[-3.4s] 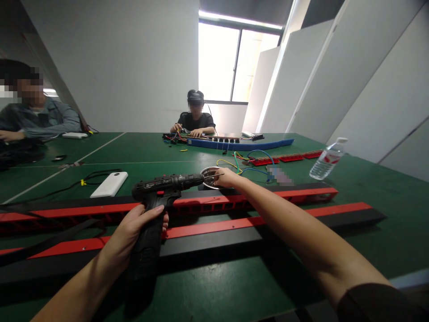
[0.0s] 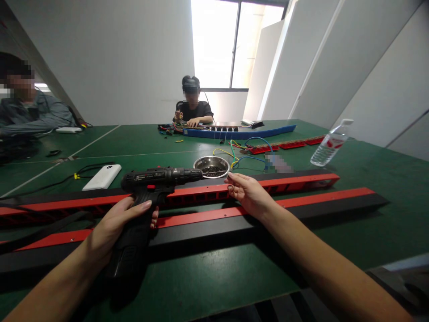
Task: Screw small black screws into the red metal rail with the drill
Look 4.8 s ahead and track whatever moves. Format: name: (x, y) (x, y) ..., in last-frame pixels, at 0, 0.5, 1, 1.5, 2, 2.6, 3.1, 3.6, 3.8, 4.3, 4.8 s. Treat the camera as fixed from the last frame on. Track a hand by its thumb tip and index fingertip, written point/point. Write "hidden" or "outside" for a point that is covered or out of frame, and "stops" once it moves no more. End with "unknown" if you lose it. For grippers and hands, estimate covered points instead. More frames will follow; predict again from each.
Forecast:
black cordless drill: (145, 204) (146, 205) (146, 204) (140, 188) (181, 158) (217, 148) (218, 148) (159, 176) (158, 186) (155, 204) (148, 199)
long red and black metal rail: (194, 226) (194, 226) (194, 226) (194, 226) (195, 227) (196, 227) (196, 226) (193, 227) (195, 225) (204, 224) (199, 225)
small black screw: (227, 174) (229, 175) (228, 174) (226, 212) (224, 215) (225, 220) (224, 220) (225, 216) hidden hidden hidden
left hand: (157, 203)/(155, 203) (158, 203)/(157, 205) (158, 205)/(156, 206) (140, 206)/(144, 188) (181, 189)/(178, 162) (211, 155)/(198, 136) (215, 158)/(197, 136) (159, 198)/(165, 169) unknown
right hand: (228, 174)/(229, 177) (229, 173)/(231, 177) (228, 174)/(229, 176) (230, 220)/(222, 214) (217, 241)/(224, 203) (217, 240)/(227, 211) (216, 242)/(228, 212) (221, 241)/(229, 212) (235, 237)/(239, 208) (267, 199)/(263, 199) (224, 157)/(232, 171)

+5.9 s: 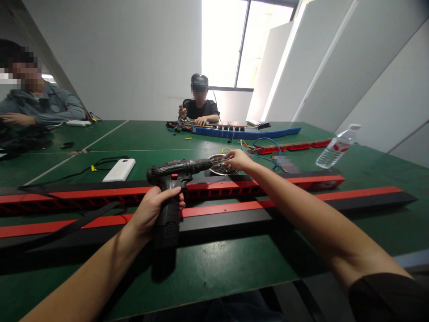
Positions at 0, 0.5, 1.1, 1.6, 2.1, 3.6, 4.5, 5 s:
right hand: (225, 164)/(224, 161) (227, 171)/(225, 172) (219, 168)/(222, 168) (224, 163)/(225, 164) (228, 157)/(231, 165) stops

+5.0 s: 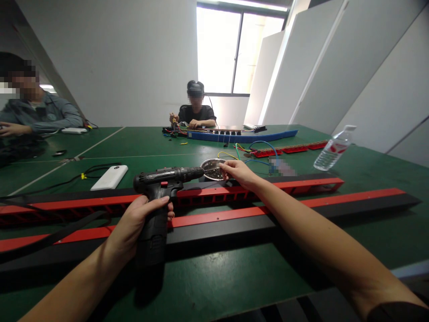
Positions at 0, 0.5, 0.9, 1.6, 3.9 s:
black cordless drill: (158, 199) (158, 199) (159, 199) (159, 199) (195, 150)
small black screw: (219, 165) (219, 166) (219, 166) (219, 167) (223, 224)
left hand: (174, 199)/(171, 200) (175, 200)/(171, 200) (175, 199)/(171, 200) (174, 199)/(171, 201) (192, 171)/(185, 148)
right hand: (218, 164)/(223, 172) (218, 165)/(223, 172) (217, 166)/(223, 172) (216, 167)/(222, 173) (214, 242)/(218, 215)

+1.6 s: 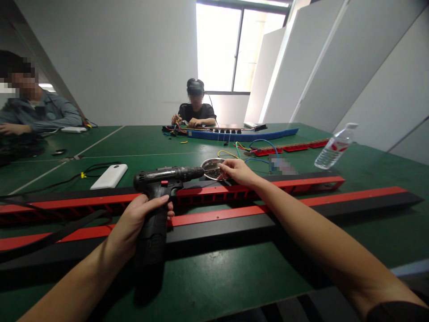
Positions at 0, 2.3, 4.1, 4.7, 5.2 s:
black cordless drill: (158, 198) (194, 148) hidden (173, 208) (171, 211)
long red and black metal rail: (209, 225) (208, 227) (218, 224) (229, 225) (226, 226)
small black screw: (219, 165) (222, 223) hidden hidden hidden
left hand: (173, 198)/(170, 200) (191, 169)/(184, 147) unknown
right hand: (216, 166)/(222, 172) (214, 241)/(218, 213) (248, 237)/(247, 209) (297, 229)/(288, 204) (255, 197)/(254, 206)

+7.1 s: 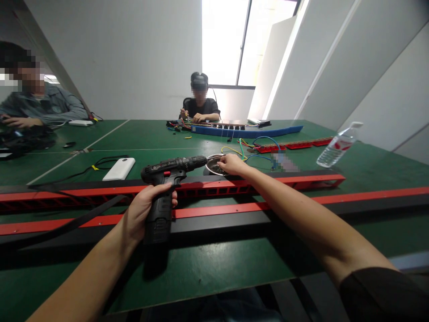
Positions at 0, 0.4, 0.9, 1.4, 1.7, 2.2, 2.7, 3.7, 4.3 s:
black cordless drill: (163, 186) (163, 187) (167, 189) (167, 191) (166, 191) (167, 191) (167, 191) (166, 191) (161, 175)
small black screw: hidden (223, 162) (231, 162) (231, 161) (231, 162) (230, 163) (230, 162) (230, 162) (239, 195)
left hand: (173, 186)/(176, 190) (173, 187)/(176, 191) (179, 191)/(178, 191) (178, 190)/(178, 192) (178, 190)/(178, 192) (178, 191)/(177, 192) (177, 191)/(177, 192) (177, 192)/(177, 192) (163, 192)/(169, 175)
right hand: (219, 164)/(220, 169) (222, 164)/(223, 166) (230, 160)/(229, 164) (231, 160)/(231, 168) (230, 160)/(231, 168) (229, 162)/(232, 170) (229, 162)/(232, 169) (230, 161)/(232, 165) (242, 204)/(237, 198)

